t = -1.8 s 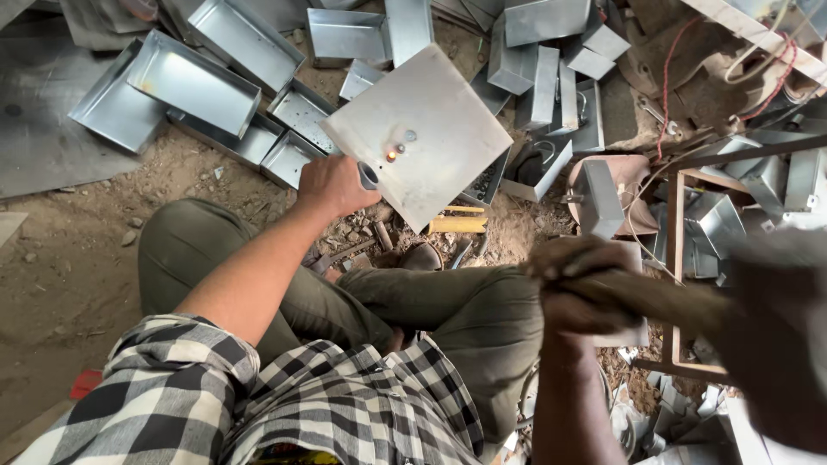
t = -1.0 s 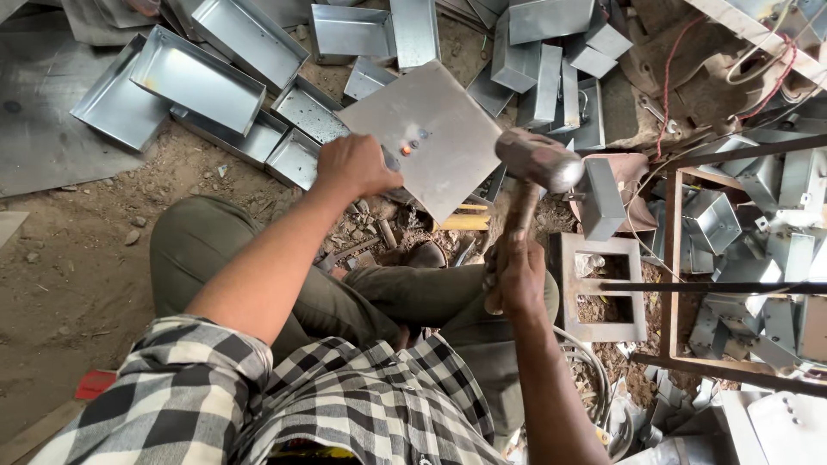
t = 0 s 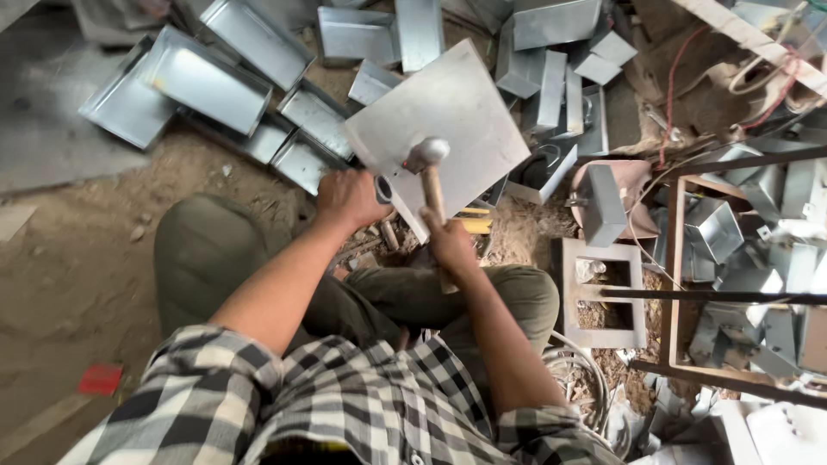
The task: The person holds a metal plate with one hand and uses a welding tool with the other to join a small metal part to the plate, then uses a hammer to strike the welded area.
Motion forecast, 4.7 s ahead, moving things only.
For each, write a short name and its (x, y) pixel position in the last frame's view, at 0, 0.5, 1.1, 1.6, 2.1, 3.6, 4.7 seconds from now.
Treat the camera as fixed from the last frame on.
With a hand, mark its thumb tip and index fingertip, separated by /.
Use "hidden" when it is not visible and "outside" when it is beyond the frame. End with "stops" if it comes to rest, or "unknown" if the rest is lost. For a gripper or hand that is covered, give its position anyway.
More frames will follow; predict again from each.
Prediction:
square metal plate with pipe bracket: (437, 129) (431, 140) (438, 135) (440, 135) (434, 145) (438, 146) (442, 160)
wooden-handled hammer: (430, 183) (737, 311) (528, 195) (434, 186) (638, 263) (739, 328) (432, 210)
left hand: (399, 212)/(372, 208) (389, 206)/(371, 203) (397, 203)/(379, 205) (406, 212)/(385, 214) (396, 197)/(379, 201) (390, 209)/(375, 208) (402, 213)/(380, 193)
right hand: (431, 213)/(438, 240) (681, 315)/(604, 276) (509, 239)/(496, 258) (455, 245)/(438, 220) (602, 301)/(568, 265) (653, 303)/(614, 236) (456, 224)/(458, 241)

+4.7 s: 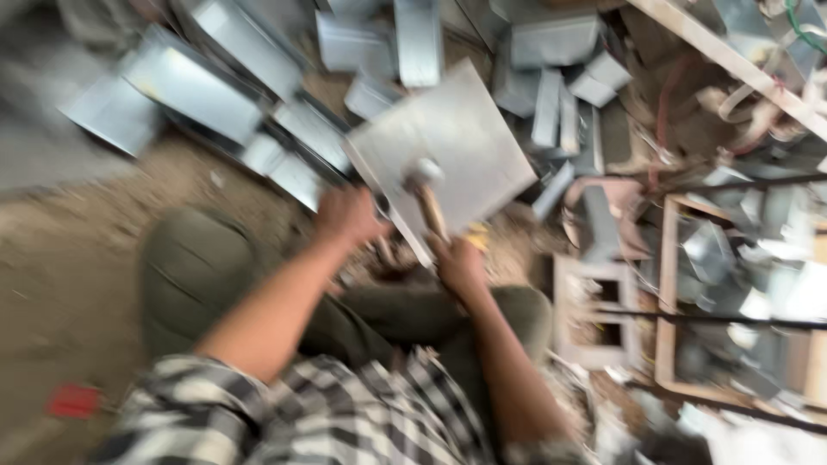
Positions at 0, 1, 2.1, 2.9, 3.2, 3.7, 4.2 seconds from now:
square metal plate with pipe bracket: (441, 152) (440, 141) (437, 137) (440, 128) (438, 132) (445, 124) (438, 133)
wooden-handled hammer: (429, 204) (766, 428) (589, 212) (506, 189) (641, 296) (428, 169) (518, 230)
right hand: (453, 219)/(454, 236) (722, 424)/(672, 339) (540, 248)/(524, 257) (496, 231)/(489, 250) (590, 307)/(533, 262) (429, 205)/(443, 229) (499, 259)/(475, 267)

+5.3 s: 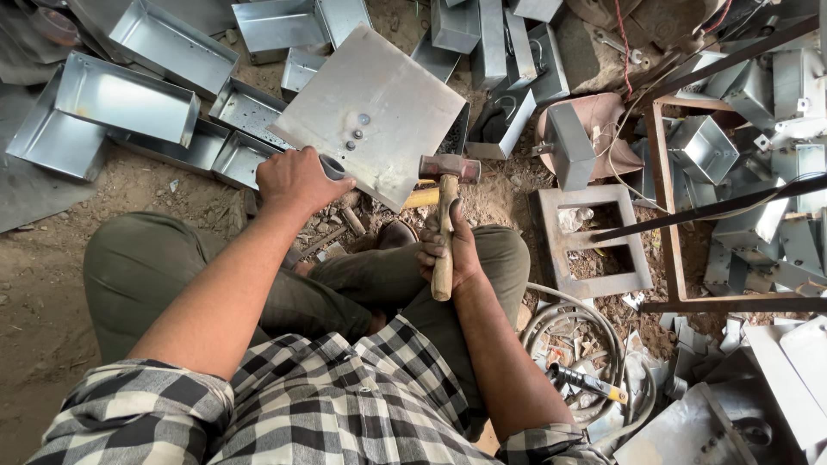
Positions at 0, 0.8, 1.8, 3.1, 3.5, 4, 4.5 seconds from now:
square metal plate with pipe bracket: (370, 116) (387, 106) (390, 85) (370, 114) (374, 113) (378, 110) (373, 119)
wooden-handled hammer: (448, 194) (445, 198) (486, 209) (664, 270) (729, 286) (430, 171) (633, 292)
left hand: (354, 188)/(312, 178) (358, 188)/(314, 178) (316, 145)/(312, 153) (351, 188)/(333, 186) (350, 193)/(327, 190) (358, 192)/(327, 189) (351, 199)/(331, 197)
right hand: (463, 203)/(438, 226) (452, 209)/(432, 233) (504, 215)/(479, 234) (559, 274)/(534, 231) (712, 353)/(669, 228) (422, 203)/(427, 221) (485, 190)/(480, 172)

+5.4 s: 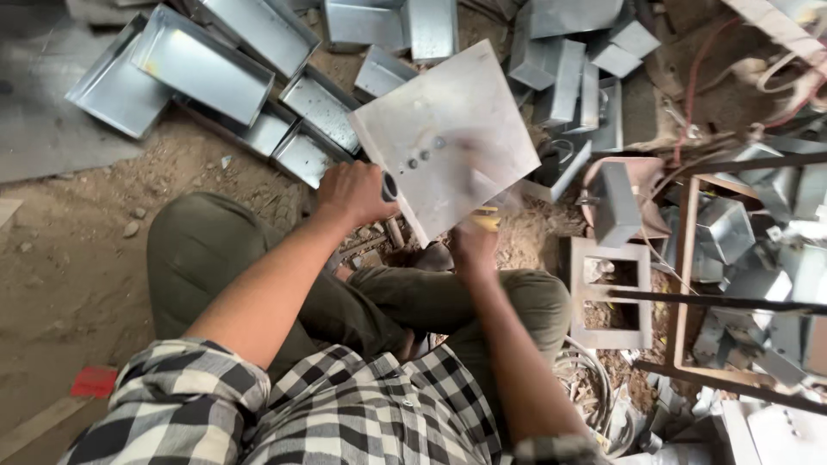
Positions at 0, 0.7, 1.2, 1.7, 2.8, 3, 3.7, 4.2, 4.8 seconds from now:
square metal plate with pipe bracket: (445, 138) (450, 143) (490, 153) (490, 153) (442, 149) (477, 152) (491, 115) (453, 104) (447, 89)
wooden-handled hammer: (476, 181) (569, 237) (584, 263) (543, 257) (551, 268) stops
left hand: (397, 208)/(370, 199) (390, 191)/(357, 178) (405, 204)/(366, 140) (494, 232)/(603, 320) (389, 200)/(360, 179) (391, 196)/(370, 181) (386, 188)/(375, 195) (370, 175)/(362, 194) (365, 176)/(364, 188)
right hand: (444, 218)/(451, 209) (568, 271)/(536, 278) (584, 257)/(573, 253) (547, 257)/(540, 265) (458, 203)/(460, 198) (484, 188)/(489, 200) (477, 137)/(478, 128) (519, 206)/(512, 236) (516, 280)/(513, 279)

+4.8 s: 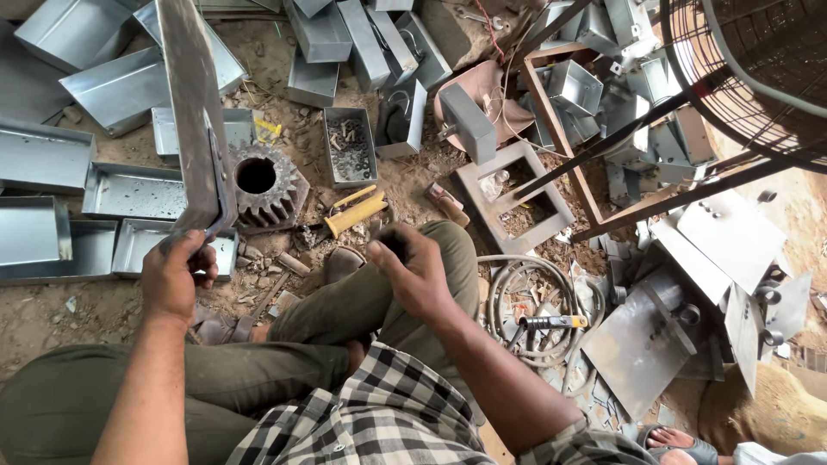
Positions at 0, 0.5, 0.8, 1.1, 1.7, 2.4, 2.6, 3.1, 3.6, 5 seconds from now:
square metal plate with pipe bracket: (196, 110) (205, 114) (242, 107) (278, 128) (304, 148) (287, 160) (272, 162) stops
left hand: (194, 233)/(207, 243) (204, 233)/(208, 247) (222, 240)/(224, 252) (228, 251)/(225, 252) (250, 257)/(240, 258) (198, 231)/(149, 203) (232, 230)/(180, 196) (237, 246)/(167, 207) (11, 322)/(65, 282) (249, 235)/(208, 211)
right hand: (369, 252)/(375, 249) (339, 223)/(342, 180) (329, 178)/(295, 140) (325, 205)/(293, 159) (370, 178)/(333, 137) (345, 182)/(330, 174) (331, 186)/(327, 180) (356, 189)/(360, 188) (521, 192)/(464, 172) (496, 200)/(453, 174)

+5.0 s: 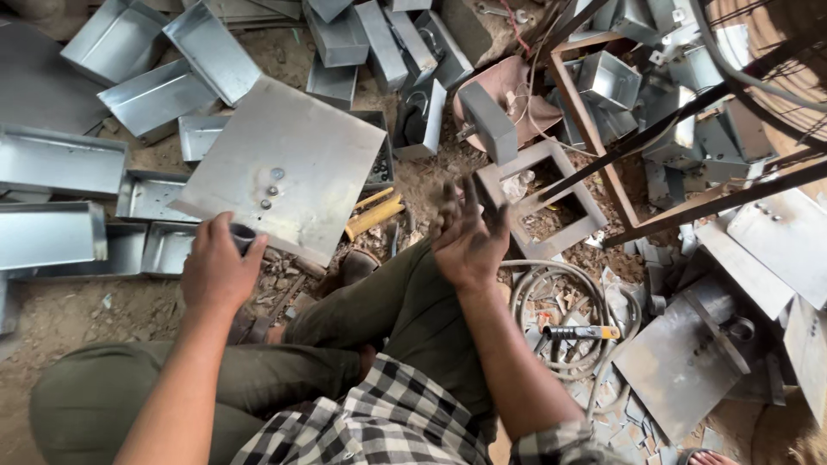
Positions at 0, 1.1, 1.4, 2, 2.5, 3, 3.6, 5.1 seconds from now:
square metal plate with pipe bracket: (284, 168) (261, 158) (261, 158) (261, 158) (261, 158) (261, 158) (261, 158) (290, 113)
left hand: (263, 241)/(225, 217) (273, 266)/(218, 240) (264, 340)/(226, 309) (246, 343)/(232, 326) (248, 336)/(234, 334) (276, 294)/(296, 298) (281, 262)/(249, 260) (241, 215)/(245, 231)
right hand: (511, 205)/(466, 179) (365, 170)/(369, 163) (368, 169)/(367, 171) (347, 145)/(354, 140) (358, 116)/(364, 121) (311, 246)/(308, 237) (351, 203)/(348, 200) (353, 195)/(351, 189)

